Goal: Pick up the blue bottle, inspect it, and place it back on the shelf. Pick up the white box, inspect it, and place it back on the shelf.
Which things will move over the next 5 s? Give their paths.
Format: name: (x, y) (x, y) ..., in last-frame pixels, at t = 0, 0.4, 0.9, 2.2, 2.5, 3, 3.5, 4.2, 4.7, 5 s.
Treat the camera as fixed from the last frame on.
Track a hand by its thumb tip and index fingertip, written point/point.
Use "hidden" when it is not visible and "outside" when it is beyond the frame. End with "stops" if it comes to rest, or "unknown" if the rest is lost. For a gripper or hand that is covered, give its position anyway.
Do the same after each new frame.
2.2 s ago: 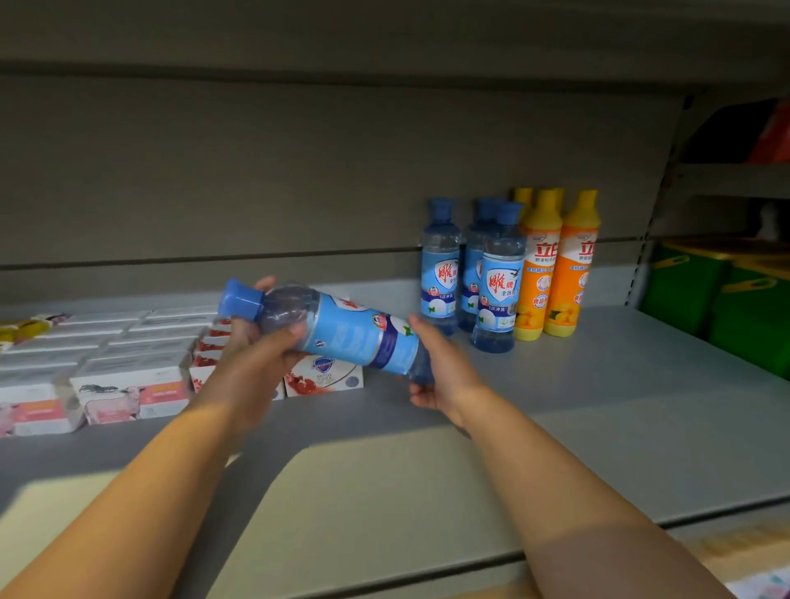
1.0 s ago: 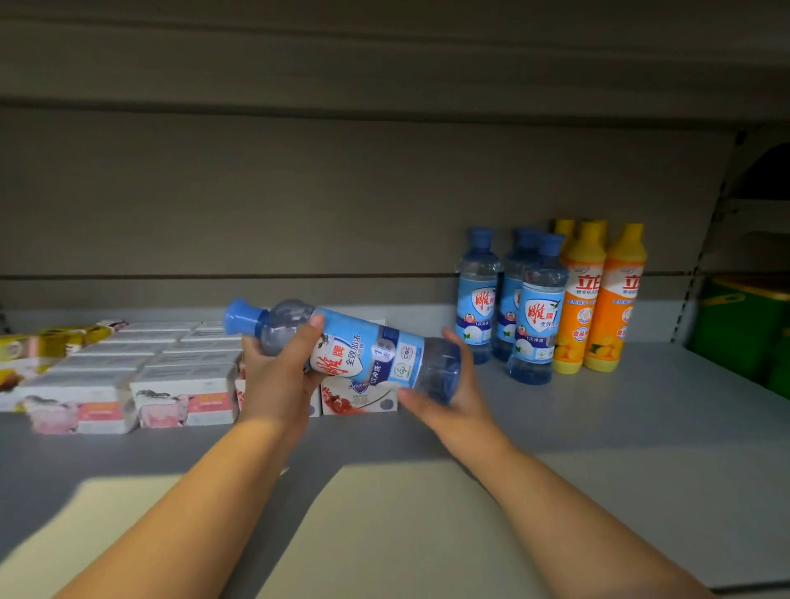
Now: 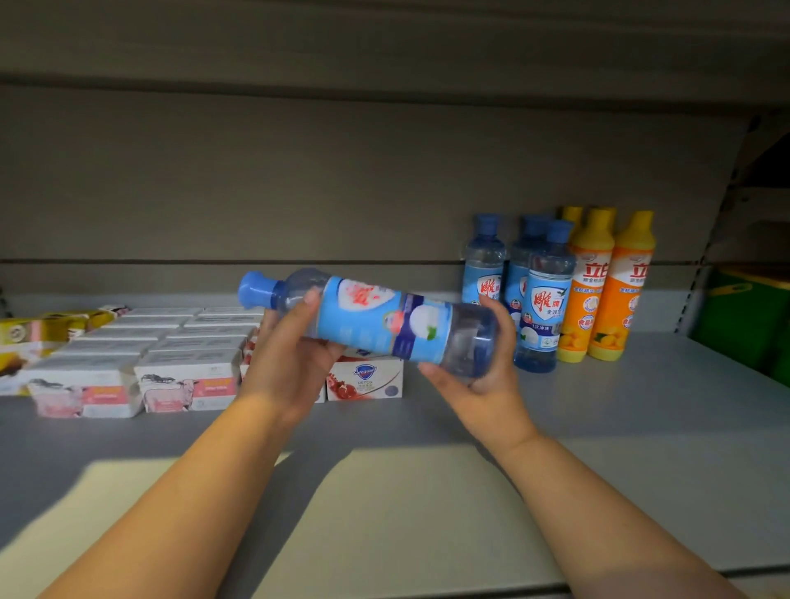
blue dish soap bottle: (374, 321) (367, 367) (344, 338) (475, 325) (499, 309) (501, 297) (508, 300) stops
white pomegranate soap box: (365, 378) (365, 378) (365, 378) (365, 378) (365, 378) (365, 378) (365, 378) (371, 373) (387, 365) (413, 370)
left hand: (320, 291)/(329, 282) (324, 298)/(380, 325) (306, 290)/(283, 277) (421, 431)/(429, 376) (413, 429)/(421, 405) (413, 423)/(424, 411) (409, 423)/(423, 412) (354, 377)/(351, 346) (378, 371)/(371, 323) (402, 395)/(391, 331)
right hand: (422, 365)/(469, 306) (358, 432)/(395, 312) (392, 422)/(401, 353) (436, 363)/(467, 337) (466, 341)/(503, 324) (474, 330)/(523, 316) (434, 330)/(452, 316) (412, 376)/(393, 367) (405, 380)/(400, 371) (436, 350)/(417, 366)

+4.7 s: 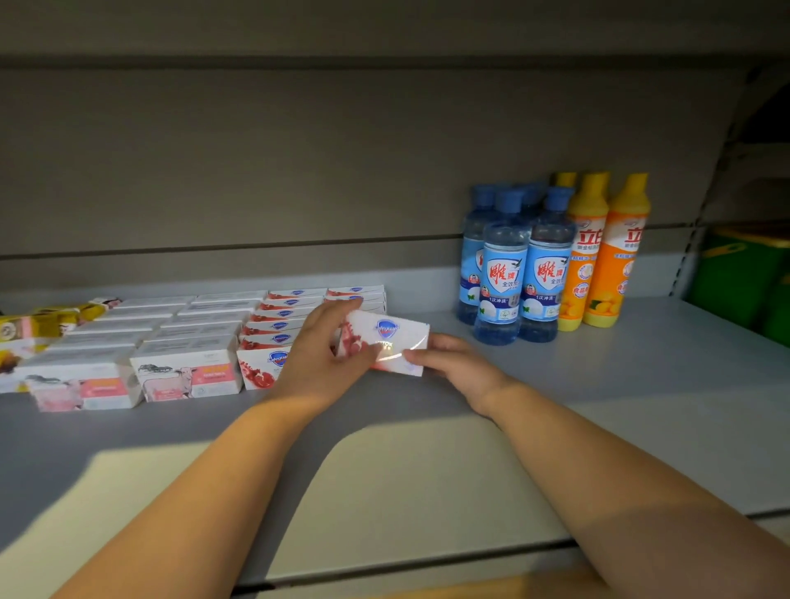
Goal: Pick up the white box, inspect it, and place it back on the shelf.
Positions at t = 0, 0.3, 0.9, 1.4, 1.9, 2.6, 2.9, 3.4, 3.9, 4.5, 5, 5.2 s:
white pomegranate soap box: (383, 342) (408, 346) (382, 328) (384, 336) (400, 357) (389, 351) (371, 324) (388, 342) (397, 341) (379, 355) (405, 359) (412, 369)
left hand: (374, 349)/(365, 302) (399, 371)/(385, 308) (355, 312)/(361, 298) (381, 337)/(374, 308) (412, 368)/(412, 334) (384, 338)/(413, 364) (350, 295)/(363, 318) (366, 322)/(380, 330) (379, 349)/(378, 318) (357, 316)/(382, 328) (386, 369)/(381, 345) (400, 381)/(387, 359)
right hand: (402, 357)/(397, 348) (431, 325)/(413, 342) (407, 360)/(426, 298) (398, 367)/(396, 320) (404, 374)/(404, 317) (370, 343)/(390, 322) (394, 340)/(388, 319) (402, 367)/(402, 312) (417, 360)/(402, 338) (406, 361)/(399, 338) (413, 367)/(410, 329) (420, 373)/(411, 335)

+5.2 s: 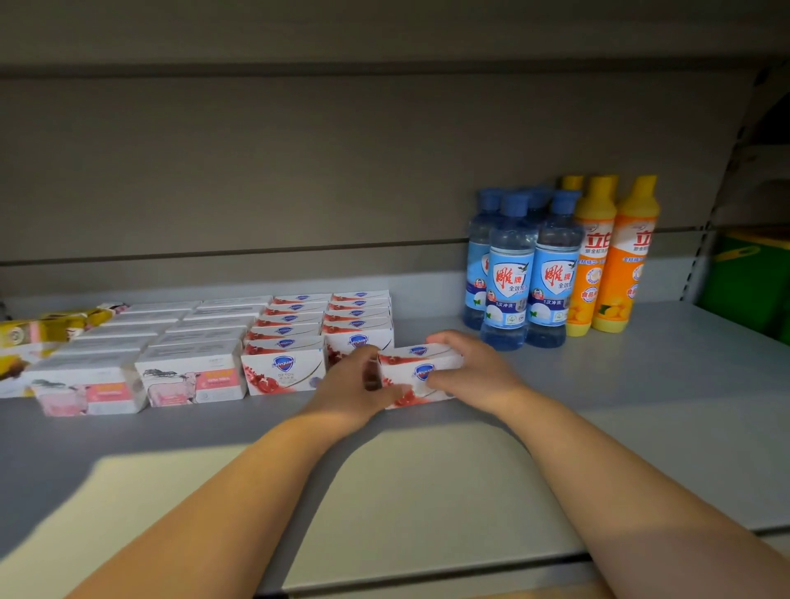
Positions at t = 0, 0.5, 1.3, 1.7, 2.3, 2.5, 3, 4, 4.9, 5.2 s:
white pomegranate soap box: (417, 374) (424, 340) (424, 307) (420, 306) (431, 302) stops
white pomegranate soap box: (359, 340) (359, 340) (359, 340) (359, 340) (375, 349) (402, 363) (401, 350) (420, 349) (390, 356) (400, 340)
left hand: (405, 386)/(392, 365) (390, 393)/(384, 382) (388, 388)/(390, 361) (389, 395)/(388, 382) (376, 397)/(377, 401) (364, 383)/(366, 389) (376, 336)/(381, 343) (387, 345)/(395, 344) (389, 349)/(415, 351) (362, 326)/(381, 320)
right hand: (426, 378)/(417, 340) (417, 353)/(417, 309) (428, 314)/(426, 281) (419, 312)/(417, 276) (404, 365)/(406, 328) (428, 375)/(431, 336) (431, 339)/(432, 332) (432, 359)/(432, 324) (355, 392)/(384, 312) (395, 378)/(405, 310)

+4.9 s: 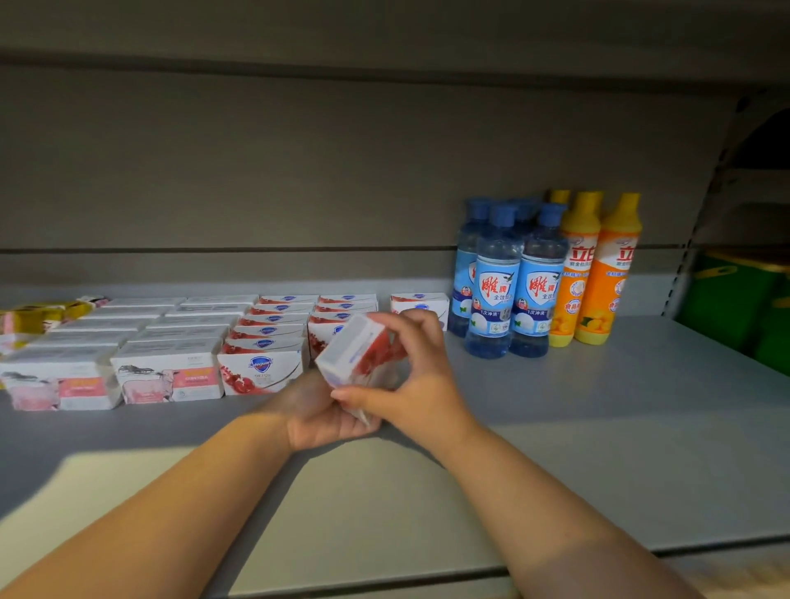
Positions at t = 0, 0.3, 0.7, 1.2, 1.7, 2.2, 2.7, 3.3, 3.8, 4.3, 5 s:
white pomegranate soap box: (362, 361) (369, 346) (379, 359) (400, 348) (379, 380) (397, 371) (397, 350) (403, 322) (402, 321) (404, 318) (420, 314)
white pomegranate soap box: (331, 329) (331, 329) (331, 329) (331, 329) (331, 329) (331, 329) (331, 329) (331, 329) (331, 329) (331, 329) (366, 337)
left hand: (371, 353)/(396, 356) (345, 329)/(364, 324) (404, 387)/(387, 336) (371, 374)/(371, 343) (354, 347)/(353, 400) (383, 371)/(392, 359) (374, 401)/(364, 377) (375, 400)/(368, 381) (378, 406)/(368, 379) (377, 411)/(370, 381) (375, 410)/(367, 390)
right hand: (333, 396)/(365, 316) (375, 382)/(388, 314) (389, 374)/(397, 342) (415, 361)/(419, 325) (395, 347)/(390, 380) (406, 385)/(397, 344) (406, 352)/(399, 313) (410, 332)/(405, 293) (408, 333)/(410, 293) (382, 334)/(386, 294) (386, 348)/(398, 329)

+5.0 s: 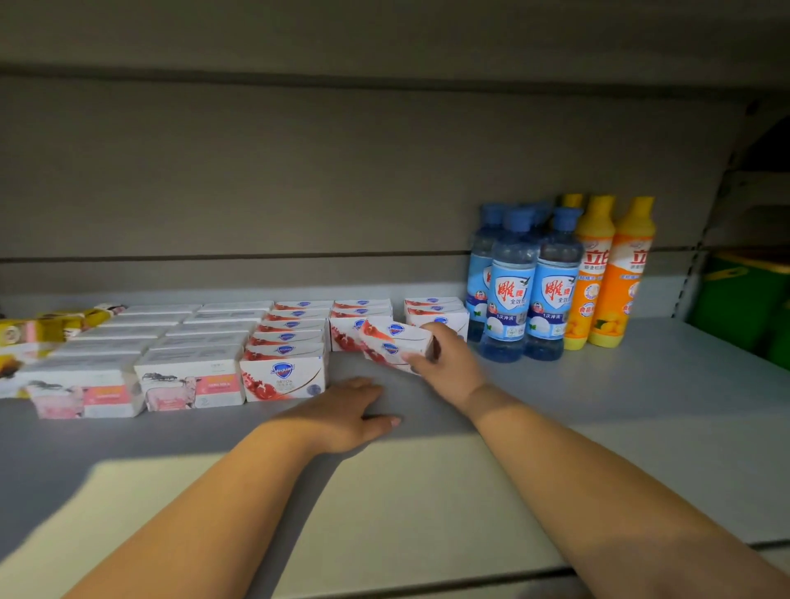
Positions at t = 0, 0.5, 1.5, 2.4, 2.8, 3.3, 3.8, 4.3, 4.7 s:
white pomegranate soap box: (396, 343) (424, 368) (401, 338) (416, 343) (457, 364) (414, 353) (420, 362) (461, 345) (444, 352)
left hand: (397, 415)/(386, 395) (399, 360)/(398, 365) (354, 323)/(371, 324) (384, 351)/(386, 315) (430, 384)/(431, 347) (388, 351)/(410, 360) (377, 331)/(383, 346) (403, 387)/(392, 306) (391, 371)/(378, 326)
right hand: (404, 353)/(415, 334) (431, 352)/(420, 348) (416, 344)/(418, 319) (407, 368)/(424, 325) (429, 365)/(436, 326) (396, 355)/(422, 352) (436, 316)/(406, 339) (438, 326)/(453, 301) (402, 367)/(421, 296)

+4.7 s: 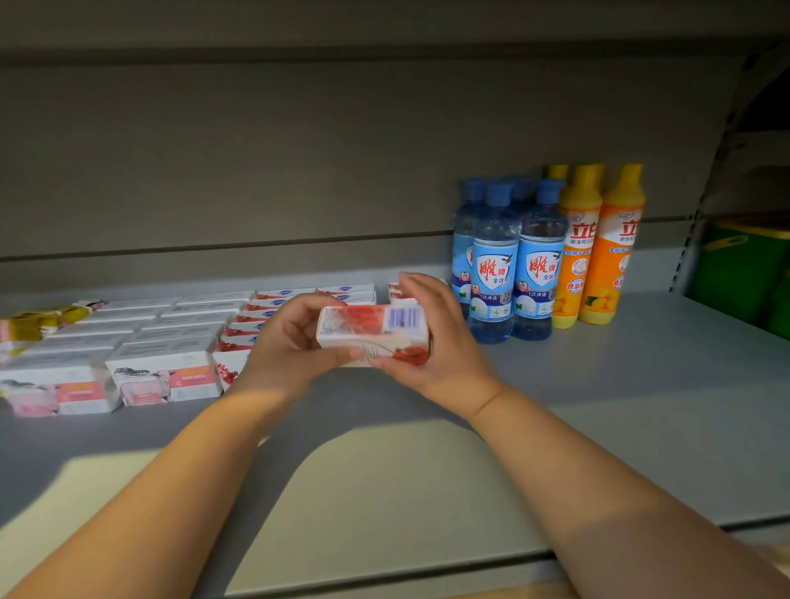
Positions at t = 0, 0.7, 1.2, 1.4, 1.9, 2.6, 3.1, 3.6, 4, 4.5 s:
white pomegranate soap box: (373, 333) (382, 334) (418, 364) (404, 363) (401, 323) (400, 318) (424, 309) stops
white pomegranate soap box: (329, 314) (329, 314) (329, 314) (329, 314) (329, 314) (329, 314) (324, 315) (330, 305) (359, 369) (364, 329)
left hand: (360, 357)/(345, 311) (361, 353)/(373, 336) (386, 403)/(388, 368) (383, 405)/(370, 369) (367, 398)/(368, 374) (370, 400)/(372, 374) (372, 399)/(374, 365) (371, 379)/(367, 359) (358, 333)/(370, 340) (344, 309)/(351, 309)
right hand: (374, 353)/(390, 278) (395, 359)/(401, 309) (431, 372)/(418, 323) (399, 371)/(385, 325) (404, 332)/(399, 296) (403, 330)/(403, 290) (351, 317)/(343, 284) (349, 324)/(368, 277) (370, 381)/(392, 321) (398, 330)/(397, 325)

